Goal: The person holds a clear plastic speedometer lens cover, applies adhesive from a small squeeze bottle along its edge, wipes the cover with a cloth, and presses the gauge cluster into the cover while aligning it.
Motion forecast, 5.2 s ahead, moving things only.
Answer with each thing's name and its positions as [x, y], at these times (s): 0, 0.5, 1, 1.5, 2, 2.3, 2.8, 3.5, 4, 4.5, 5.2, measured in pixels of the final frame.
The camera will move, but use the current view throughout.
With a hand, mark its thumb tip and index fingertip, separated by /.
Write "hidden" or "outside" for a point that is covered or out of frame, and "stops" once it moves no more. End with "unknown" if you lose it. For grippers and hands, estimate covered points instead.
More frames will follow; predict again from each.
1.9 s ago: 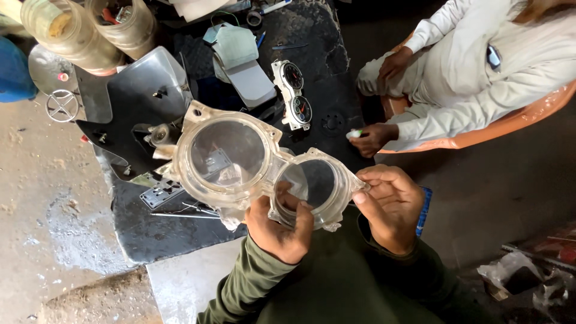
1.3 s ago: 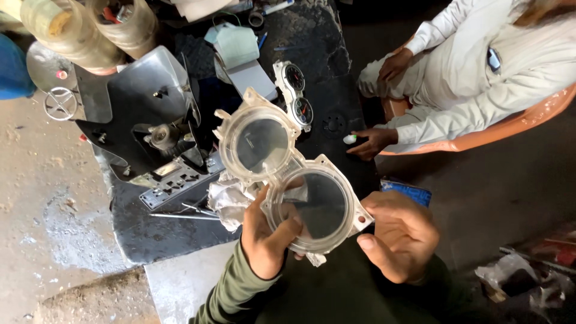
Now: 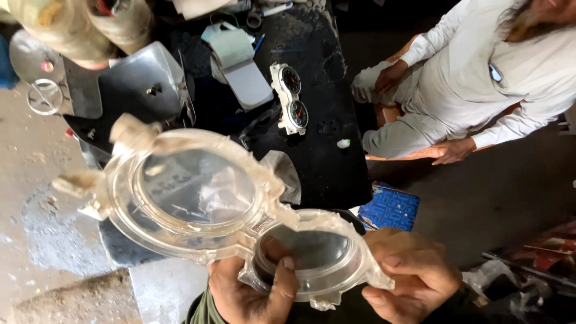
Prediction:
clear plastic speedometer lens cover: [252, 225] [240, 226] [251, 207] [251, 198] [285, 182] [281, 181] [289, 182] [262, 190] [256, 202] [255, 198] [257, 189]
left hand: [280, 262]/[271, 231] [283, 255]/[277, 225] [276, 259]/[270, 220] [278, 243]/[272, 230] [280, 222]/[277, 218] [277, 223]/[277, 213] [297, 225]/[291, 216] [273, 197]/[283, 164] [283, 210]/[281, 172] [285, 201]/[279, 169] [289, 183]/[281, 160]
right hand: [375, 290]/[398, 254] [358, 302]/[395, 282] [361, 269]/[381, 265] [369, 255]/[387, 227] [363, 203]/[354, 169] [347, 198]/[332, 179] [347, 200]/[336, 187] [365, 197]/[358, 178] [346, 202]/[353, 170] [344, 195]/[351, 168] [348, 186]/[342, 166]

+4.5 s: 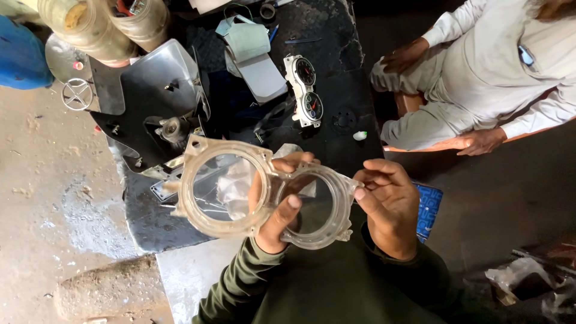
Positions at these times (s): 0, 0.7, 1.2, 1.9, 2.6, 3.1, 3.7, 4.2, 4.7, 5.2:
clear plastic speedometer lens cover: [268, 196] [270, 187] [270, 177] [313, 190] [326, 192] [297, 220] [330, 232] [334, 241] [334, 244] [298, 168]
small white squeeze bottle: [359, 136] [359, 136] [359, 136] [359, 136] [359, 136] [359, 136] [365, 149] [376, 163] [414, 201] [386, 217]
small green bottle cap: [364, 134] [364, 134] [364, 134] [364, 134] [364, 134] [364, 134] [370, 149] [390, 162] [435, 194] [393, 207]
left hand: [297, 200]/[292, 167] [301, 183]/[293, 158] [277, 167]/[287, 153] [278, 167]/[319, 166] [287, 181]/[320, 158] [246, 191]/[267, 159] [267, 195]/[317, 168] [275, 194]/[324, 171] [282, 192]/[329, 181] [300, 164]/[290, 159]
right hand: [360, 193]/[368, 165] [364, 183]/[358, 163] [373, 182]/[363, 163] [331, 228]/[337, 203] [327, 201]/[337, 178] [395, 142]/[403, 137] [358, 148]/[364, 142] [367, 159]/[371, 151] [378, 187]/[380, 158] [358, 205]/[353, 182]

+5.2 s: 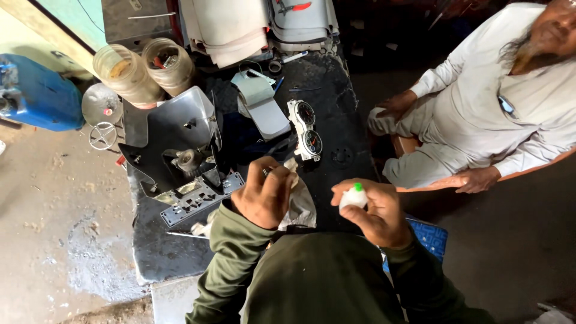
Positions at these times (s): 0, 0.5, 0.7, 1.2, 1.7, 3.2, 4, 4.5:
clear plastic speedometer lens cover: [290, 176] [305, 182] [304, 183] [306, 209] [291, 213] [316, 240] [315, 238] [316, 233]
small white squeeze bottle: [354, 199] [326, 200] [326, 202] [329, 203] [358, 202] [320, 187] [307, 183] [304, 180]
small green bottle cap: [357, 187] [316, 189] [312, 194] [308, 196] [270, 153] [284, 169] [280, 168] [280, 165]
left hand: [292, 173]/[283, 167] [310, 190]/[310, 171] [313, 193]/[313, 180] [311, 197]/[314, 188] [267, 153]/[273, 154] [291, 164]/[297, 168] [289, 162]/[297, 165] [292, 159]/[298, 161]
right hand: [342, 208]/[338, 189] [317, 210]/[317, 193] [315, 212]/[315, 195] [319, 215]/[320, 196] [371, 205]/[365, 176] [364, 181]/[349, 161] [352, 175]/[337, 159] [354, 170]/[339, 155]

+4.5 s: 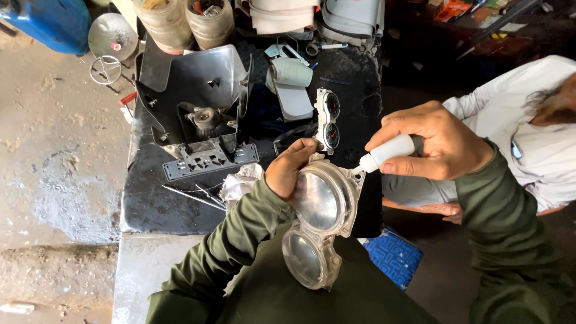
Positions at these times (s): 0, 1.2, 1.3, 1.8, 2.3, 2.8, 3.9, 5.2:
clear plastic speedometer lens cover: [318, 223] [321, 222] [322, 222] [318, 221] [295, 196] [313, 200] [323, 202] [310, 202]
small white squeeze bottle: [387, 153] [380, 162] [378, 163] [394, 156] [442, 174] [487, 138] [462, 143] [360, 206]
small green bottle cap: [319, 144] [313, 149] [312, 149] [311, 134] [310, 123] [343, 145] [357, 154] [378, 202]
left hand: [311, 146]/[318, 149] [313, 144]/[321, 147] [313, 145]/[320, 147] [312, 143]/[321, 145] [293, 124]/[297, 125] [317, 151]/[323, 151] [330, 163]/[334, 157] [280, 125]/[296, 149]
right hand: [384, 168]/[372, 150] [385, 172]/[375, 150] [384, 172]/[375, 149] [395, 168]/[385, 145] [405, 199]/[398, 173] [358, 176]/[361, 155] [348, 179]/[343, 165] [341, 208]/[350, 205]

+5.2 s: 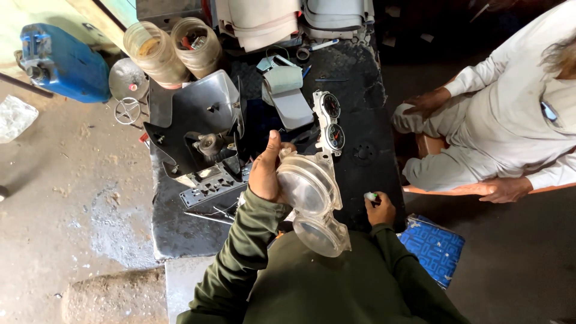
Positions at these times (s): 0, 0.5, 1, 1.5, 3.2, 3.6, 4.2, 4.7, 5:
clear plastic speedometer lens cover: [313, 202] [315, 205] [323, 209] [326, 211] [306, 233] [345, 171] [386, 208] [399, 230] [378, 213]
left hand: [269, 132]/[291, 152] [272, 132]/[292, 154] [276, 140]/[298, 163] [273, 156]/[300, 169] unknown
right hand: [366, 197]/[375, 193] [365, 214]/[377, 204] [380, 212]/[379, 212] [350, 228]/[348, 216] [406, 246]/[390, 193] [398, 253]/[427, 172] [467, 250]/[434, 192] [478, 261]/[442, 212] [429, 216]/[403, 187]

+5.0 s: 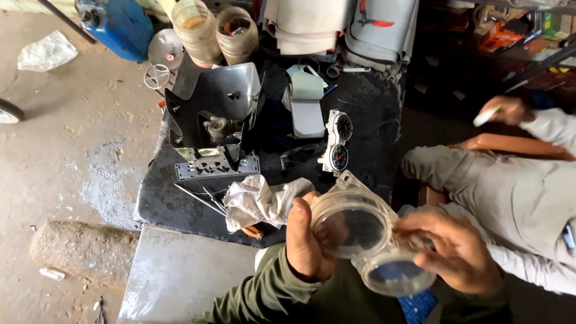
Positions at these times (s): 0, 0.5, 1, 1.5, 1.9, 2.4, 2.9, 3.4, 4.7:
clear plastic speedometer lens cover: [371, 238] [377, 263] [386, 276] [373, 239] [375, 209] [310, 216] [281, 206] [286, 173] [271, 136]
crumpled white cloth: [263, 202] [263, 202] [263, 202] [263, 202] [263, 202] [263, 202] [245, 214] [304, 221] [323, 166]
left hand: [295, 200]/[321, 214] [291, 212]/[331, 235] [293, 222]/[342, 252] [307, 227]/[359, 185] [366, 244]/[354, 166] [315, 221]/[306, 177] [298, 232]/[256, 175] [277, 187]/[270, 129] [282, 138]/[313, 126]
right hand: [418, 257]/[401, 224] [413, 293]/[404, 268] [425, 299]/[417, 289] [414, 238]/[395, 221] [396, 227]/[389, 215] [356, 199]/[351, 190] [317, 228]/[316, 215] [341, 221]/[346, 214] [322, 164]/[327, 155]

